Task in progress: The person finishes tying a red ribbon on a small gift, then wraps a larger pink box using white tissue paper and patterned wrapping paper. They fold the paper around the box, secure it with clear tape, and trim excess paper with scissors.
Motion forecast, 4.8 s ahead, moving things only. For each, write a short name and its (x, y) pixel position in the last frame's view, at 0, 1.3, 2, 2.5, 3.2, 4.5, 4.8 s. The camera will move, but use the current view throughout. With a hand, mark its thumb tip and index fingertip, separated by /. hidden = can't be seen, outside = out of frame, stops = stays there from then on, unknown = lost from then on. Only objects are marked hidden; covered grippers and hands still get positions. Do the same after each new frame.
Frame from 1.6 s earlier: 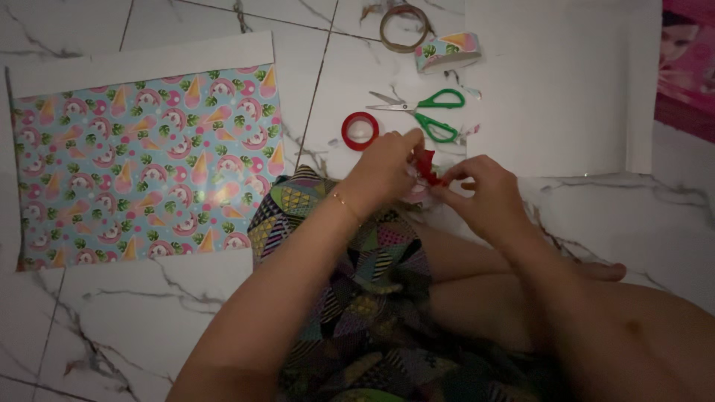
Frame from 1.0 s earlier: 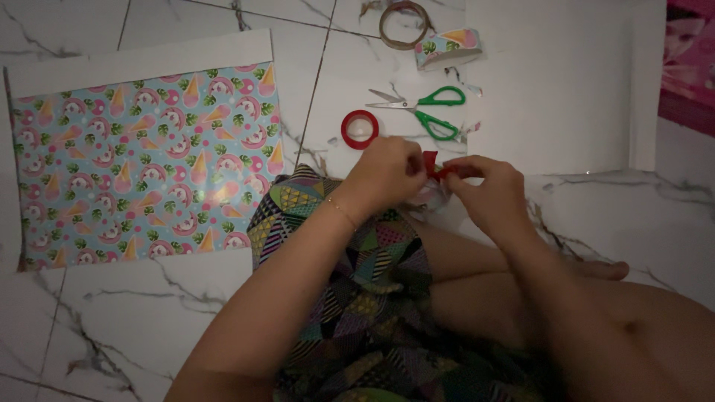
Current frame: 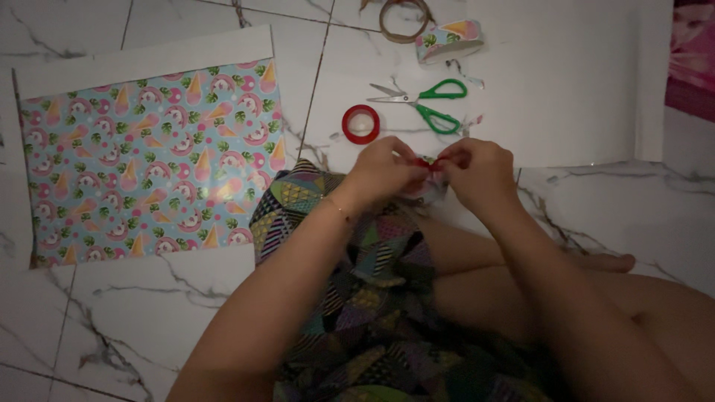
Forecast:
small wrapped gift with red ribbon bow: (427, 182) (421, 178) (419, 181) (414, 174) (416, 175) stops
left hand: (426, 173)/(414, 164) (423, 174)/(421, 157) (428, 173)/(417, 157) (407, 158)/(393, 138) (408, 153)/(398, 130) (420, 145)/(396, 126) (420, 146)/(404, 138)
right hand: (442, 163)/(445, 157) (439, 166)/(440, 156) (443, 165)/(443, 150) (440, 164)/(440, 162) (441, 154)/(453, 150) (444, 150)/(446, 133) (442, 151)/(440, 149)

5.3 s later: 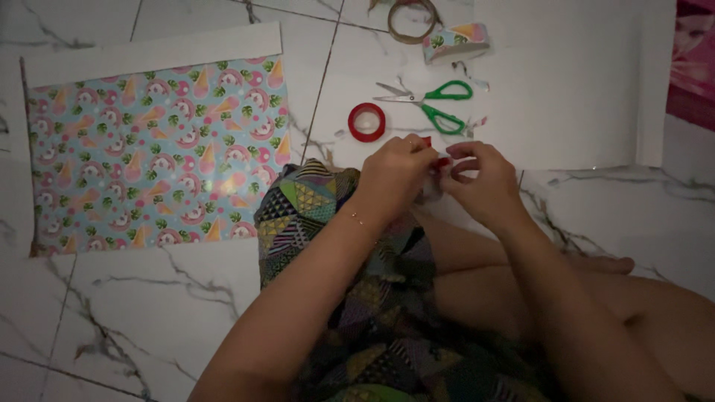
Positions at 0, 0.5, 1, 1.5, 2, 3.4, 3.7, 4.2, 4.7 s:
left hand: (422, 166)/(433, 156) (423, 174)/(435, 163) (421, 189)/(434, 172) (419, 137)/(404, 124) (427, 140)/(415, 136) (421, 147)/(408, 143) (419, 147)/(409, 128) (423, 166)/(424, 151) (430, 140)/(430, 118)
right hand: (442, 172)/(452, 149) (445, 150)/(445, 156) (445, 142)/(446, 150) (452, 142)/(448, 147) (451, 151)/(449, 150) (452, 159)/(450, 158) (449, 162)/(453, 159) (453, 160)/(454, 145) (445, 168)/(451, 145)

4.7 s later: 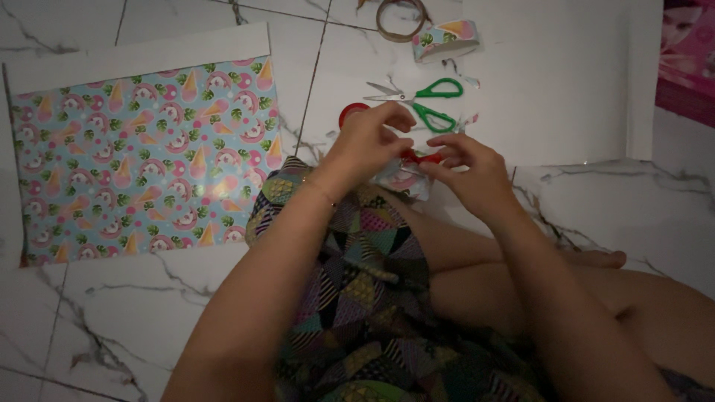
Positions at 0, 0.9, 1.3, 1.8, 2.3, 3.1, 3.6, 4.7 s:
small wrapped gift with red ribbon bow: (409, 176) (407, 179) (411, 173) (415, 169) (423, 166) outside outside (645, 75)
left hand: (410, 143)/(409, 122) (404, 151)/(391, 148) (397, 151)/(389, 148) (380, 158)/(387, 127) (395, 187)/(416, 131) outside outside (576, 25)/(547, 3)
right hand: (427, 170)/(433, 147) (433, 166)/(439, 156) (429, 161)/(452, 149) (463, 180)/(463, 135) (432, 192)/(449, 144) outside outside outside

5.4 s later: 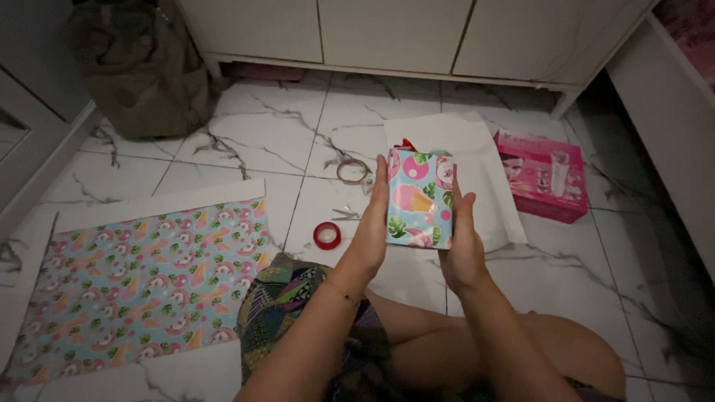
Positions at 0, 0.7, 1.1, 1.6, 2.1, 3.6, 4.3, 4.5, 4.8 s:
small wrapped gift with red ribbon bow: (420, 198) (413, 190) (413, 181) (416, 178) (413, 181) (418, 184) (414, 183) (414, 183) (407, 184)
left hand: (380, 181)/(383, 157) (367, 170)/(369, 145) (364, 169)/(381, 139) (367, 178)/(385, 142) (372, 182)/(383, 147) (399, 217)/(388, 154) (393, 221)/(383, 159) (398, 224)/(380, 165) (413, 223)/(371, 184)
right hand: (472, 195)/(439, 172) (453, 188)/(453, 163) (443, 191)/(442, 165) (436, 191)/(438, 168) (452, 183)/(423, 177) (435, 215)/(451, 162) (427, 215)/(434, 163) (432, 212)/(437, 171) (401, 235)/(435, 173)

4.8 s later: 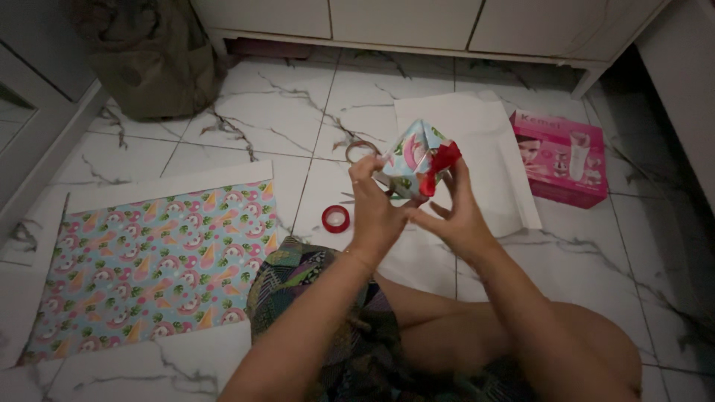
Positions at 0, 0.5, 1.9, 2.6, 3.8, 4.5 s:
small wrapped gift with red ribbon bow: (419, 163) (439, 167) (435, 168) (437, 168) (437, 156) (435, 150)
left hand: (423, 205)/(381, 162) (426, 219)/(381, 149) (430, 202)/(409, 137) (427, 205)/(415, 137) (422, 167)/(412, 137) (367, 167)/(425, 148)
right hand: (411, 217)/(449, 152) (447, 210)/(441, 130) (440, 205)/(447, 148) (442, 205)/(448, 150) (461, 171)/(473, 137) (446, 191)/(461, 141)

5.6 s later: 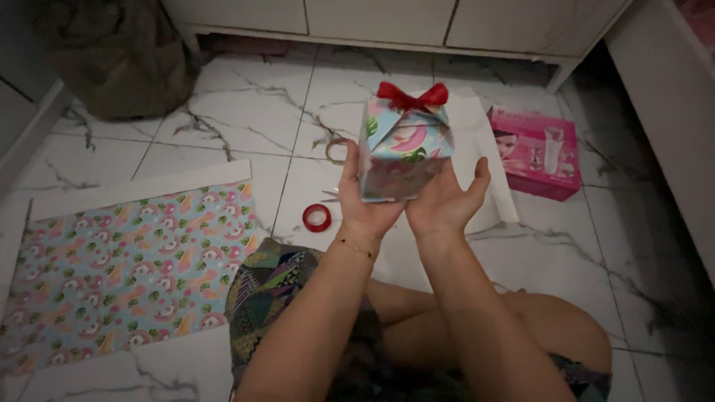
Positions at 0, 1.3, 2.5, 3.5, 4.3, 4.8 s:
small wrapped gift with red ribbon bow: (404, 147) (416, 150) (395, 174) (549, 190) (540, 211) (540, 211)
left hand: (351, 143)/(390, 124) (362, 141)/(401, 128) (370, 218)/(366, 167) (332, 237)/(336, 214) (344, 232)/(350, 201) (270, 244)/(235, 230)
right hand: (485, 158)/(436, 128) (480, 156)/(438, 130) (395, 216)/(411, 159) (537, 202)/(576, 215) (443, 218)/(469, 204) (370, 240)/(370, 204)

